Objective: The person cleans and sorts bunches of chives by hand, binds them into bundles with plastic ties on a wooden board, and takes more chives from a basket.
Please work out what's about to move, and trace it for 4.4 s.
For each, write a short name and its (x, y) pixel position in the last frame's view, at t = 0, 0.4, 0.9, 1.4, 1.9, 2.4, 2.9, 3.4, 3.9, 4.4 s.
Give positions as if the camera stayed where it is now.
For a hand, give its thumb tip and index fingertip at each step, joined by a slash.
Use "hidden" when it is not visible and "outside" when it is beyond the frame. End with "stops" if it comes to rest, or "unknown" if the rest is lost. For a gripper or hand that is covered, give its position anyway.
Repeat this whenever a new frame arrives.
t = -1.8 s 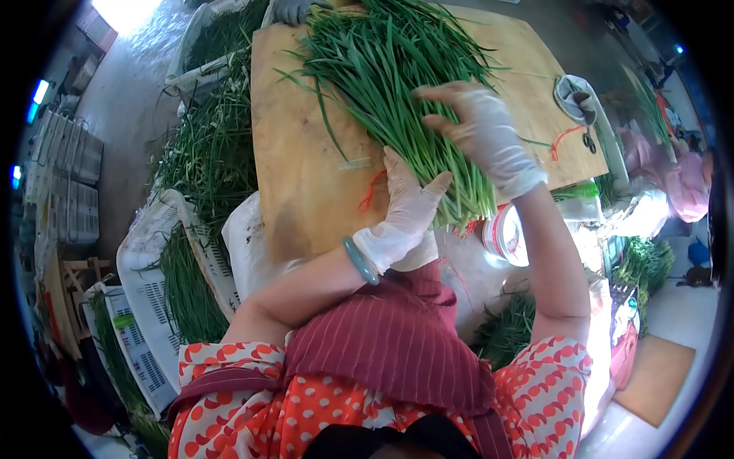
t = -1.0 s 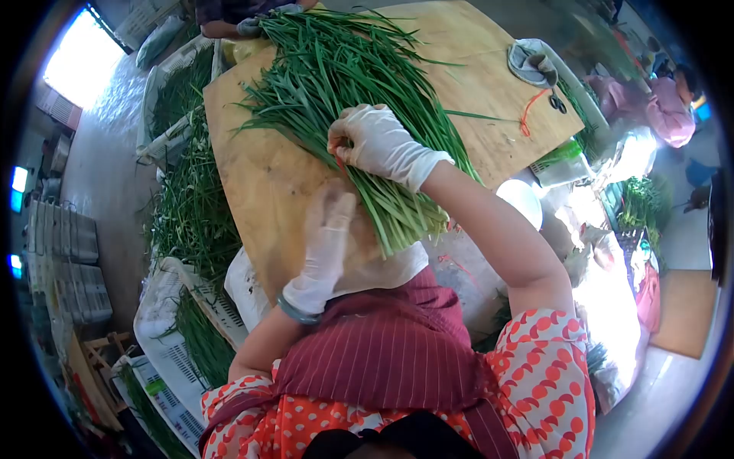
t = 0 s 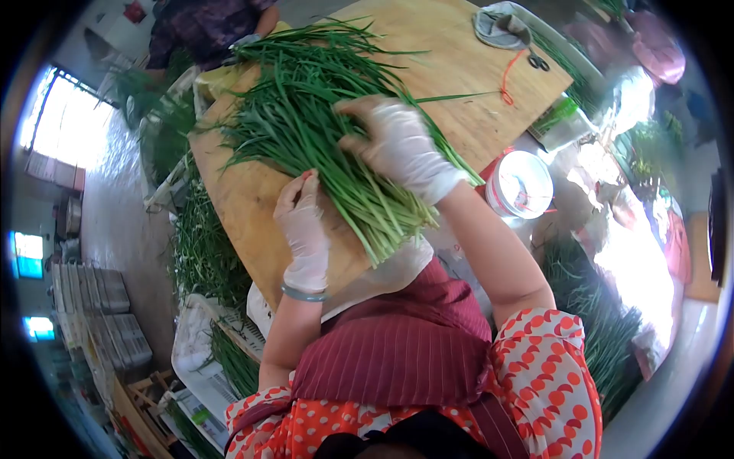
large bundle of trimmed chives: (338, 132) (343, 138) (343, 138) (343, 138) (343, 138) (343, 138) (325, 151) (288, 153) (273, 174) (267, 176)
red plastic tie: (310, 174) (411, 118) (306, 179) (425, 123) (423, 125) (426, 122) (383, 122) (284, 167) (261, 239) (247, 219)
left hand: (309, 181)/(308, 176) (309, 180)/(310, 177) (305, 183)/(307, 178) (305, 182)/(307, 177) (304, 183)/(306, 179) (303, 183)/(307, 178) (289, 190)/(293, 185) (264, 182)/(267, 178) (253, 215)/(258, 213) (247, 223)/(252, 220)
right hand: (356, 137)/(356, 113) (420, 147)/(410, 139) (419, 116)/(417, 110) (421, 130)/(418, 124) (415, 130)/(414, 129) (416, 127)/(414, 127) (379, 134)/(375, 132) (295, 173)/(294, 169) (274, 229)/(261, 228) (261, 218)/(253, 216)

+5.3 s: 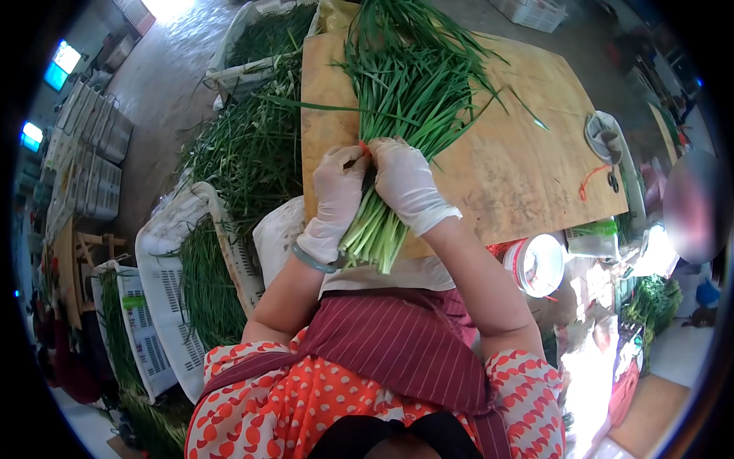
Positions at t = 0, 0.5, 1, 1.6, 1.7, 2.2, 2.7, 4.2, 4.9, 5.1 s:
large bundle of trimmed chives: (396, 124) (399, 136) (405, 143) (446, 162) (442, 163) (356, 139) (356, 179) (379, 162) (366, 175) (359, 174)
red plastic tie: (364, 147) (363, 145) (400, 150) (445, 184) (454, 185) (419, 163) (406, 170) (407, 164) (399, 177) (397, 177)
left hand: (364, 159)/(361, 153) (364, 150)/(369, 152) (396, 164)/(398, 157) (414, 167)/(413, 165) (436, 172)/(435, 168) (403, 190)/(399, 169) (411, 197)/(388, 141) (249, 210)/(227, 162) (363, 160)/(351, 139) (237, 160)/(231, 157)
right hand: (378, 157)/(372, 154) (379, 159)/(375, 152) (395, 159)/(405, 154) (480, 184)/(473, 189) (476, 176)/(469, 183) (416, 124)/(417, 134) (401, 143)/(402, 141) (414, 204)/(417, 195) (410, 145)/(421, 131) (408, 137)/(420, 129)

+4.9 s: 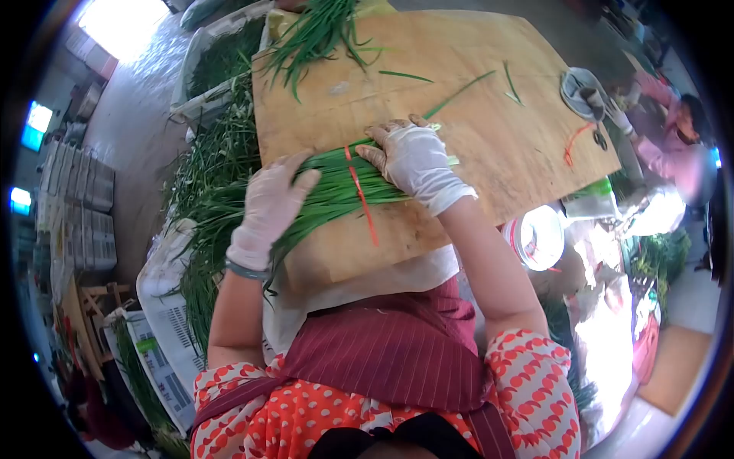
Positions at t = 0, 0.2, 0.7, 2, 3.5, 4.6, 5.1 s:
large bundle of trimmed chives: (325, 189) (319, 189) (309, 191) (295, 67) (283, 80) (300, 191) (294, 219)
red plastic tie: (358, 186) (359, 184) (357, 190) hidden (285, 142) (339, 175) (341, 232)
left hand: (316, 177)/(302, 156) (202, 199)/(197, 197) (318, 201)/(335, 188) (294, 101)/(295, 79) (213, 0)/outside (181, 241)/(182, 229) (348, 254)/(323, 173)
right hand: (362, 150)/(373, 131) (357, 143)/(373, 129) (352, 210)/(336, 161) (298, 132)/(303, 82) unknown

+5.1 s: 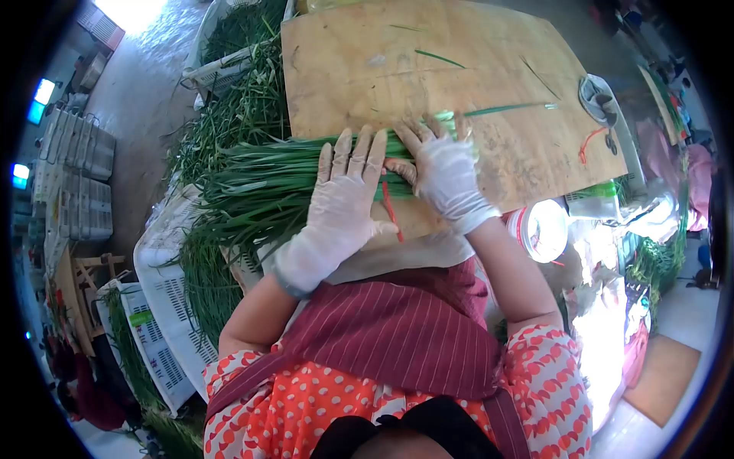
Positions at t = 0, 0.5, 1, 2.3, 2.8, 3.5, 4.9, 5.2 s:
large bundle of trimmed chives: (338, 178) (338, 154) (334, 163) (342, 156) (344, 165) (394, 176) outside outside
red plastic tie: (387, 195) (381, 161) (383, 165) (385, 123) (416, 180) (427, 172) outside hidden
left hand: (387, 220)/(378, 133) (376, 168)/(369, 141) (189, 189)/(169, 181) (379, 134)/(380, 92) (399, 170)/(407, 102) (415, 166)/(406, 105) (592, 112)/(581, 104) (529, 122)/(525, 104)
right hand: (390, 153)/(398, 114) (443, 73)/(427, 65) (439, 160)/(428, 130) (389, 141)/(385, 136) (448, 196)/(445, 215) (433, 244)/(420, 239) outside (520, 455)/(521, 450)

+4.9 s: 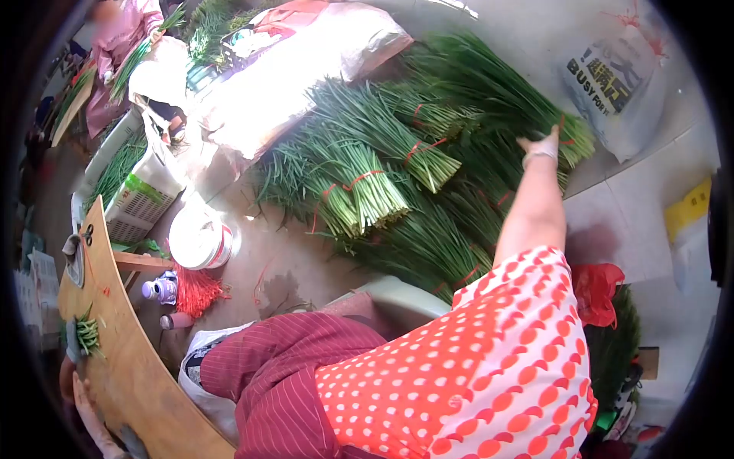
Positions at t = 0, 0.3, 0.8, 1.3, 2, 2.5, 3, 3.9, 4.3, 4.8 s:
large bundle of trimmed chives: (505, 92) (501, 138) hidden hidden hidden hidden hidden hidden hidden hidden
red plastic tie: (99, 273) (99, 273) (99, 273) (101, 279) (115, 288) stops
small bunch of loose chives: (87, 334) (87, 334) (87, 334) (87, 334) (75, 338) (76, 337) (82, 351) stops
left hand: (84, 387)/(85, 375) (125, 423)/(118, 413) outside outside outside outside outside outside outside (422, 455)/(425, 455)
right hand: (551, 116)/(538, 119) (431, 128)/(425, 128) (139, 263)/(136, 259) (118, 320)/(114, 312) (96, 379)/(91, 371) (95, 350)/(87, 347) (130, 389)/(117, 377) (173, 431)/(152, 422) outside outside

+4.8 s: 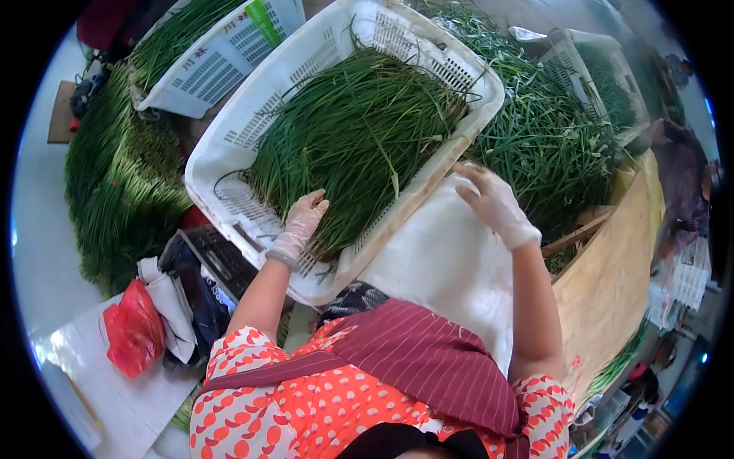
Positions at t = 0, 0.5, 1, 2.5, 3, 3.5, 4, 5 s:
bunch of untrimmed chives: (378, 166) (378, 166) (378, 166) (412, 119) (407, 102) (411, 116) (417, 121) (522, 76)
left hand: (326, 201)/(322, 189) (414, 121)/(396, 88) (431, 131)/(425, 95) (419, 115)/(410, 88) (426, 93)/(415, 72) (436, 106)/(425, 74) (403, 90)/(419, 74) (373, 41)/(378, 34)
right hand: (462, 188)/(459, 166) (452, 122)/(464, 101) (460, 117)/(464, 94) (440, 65)/(419, 74) (431, 54)/(412, 60) (428, 74)/(431, 71) (421, 79)/(421, 66) (604, 82)/(600, 75)

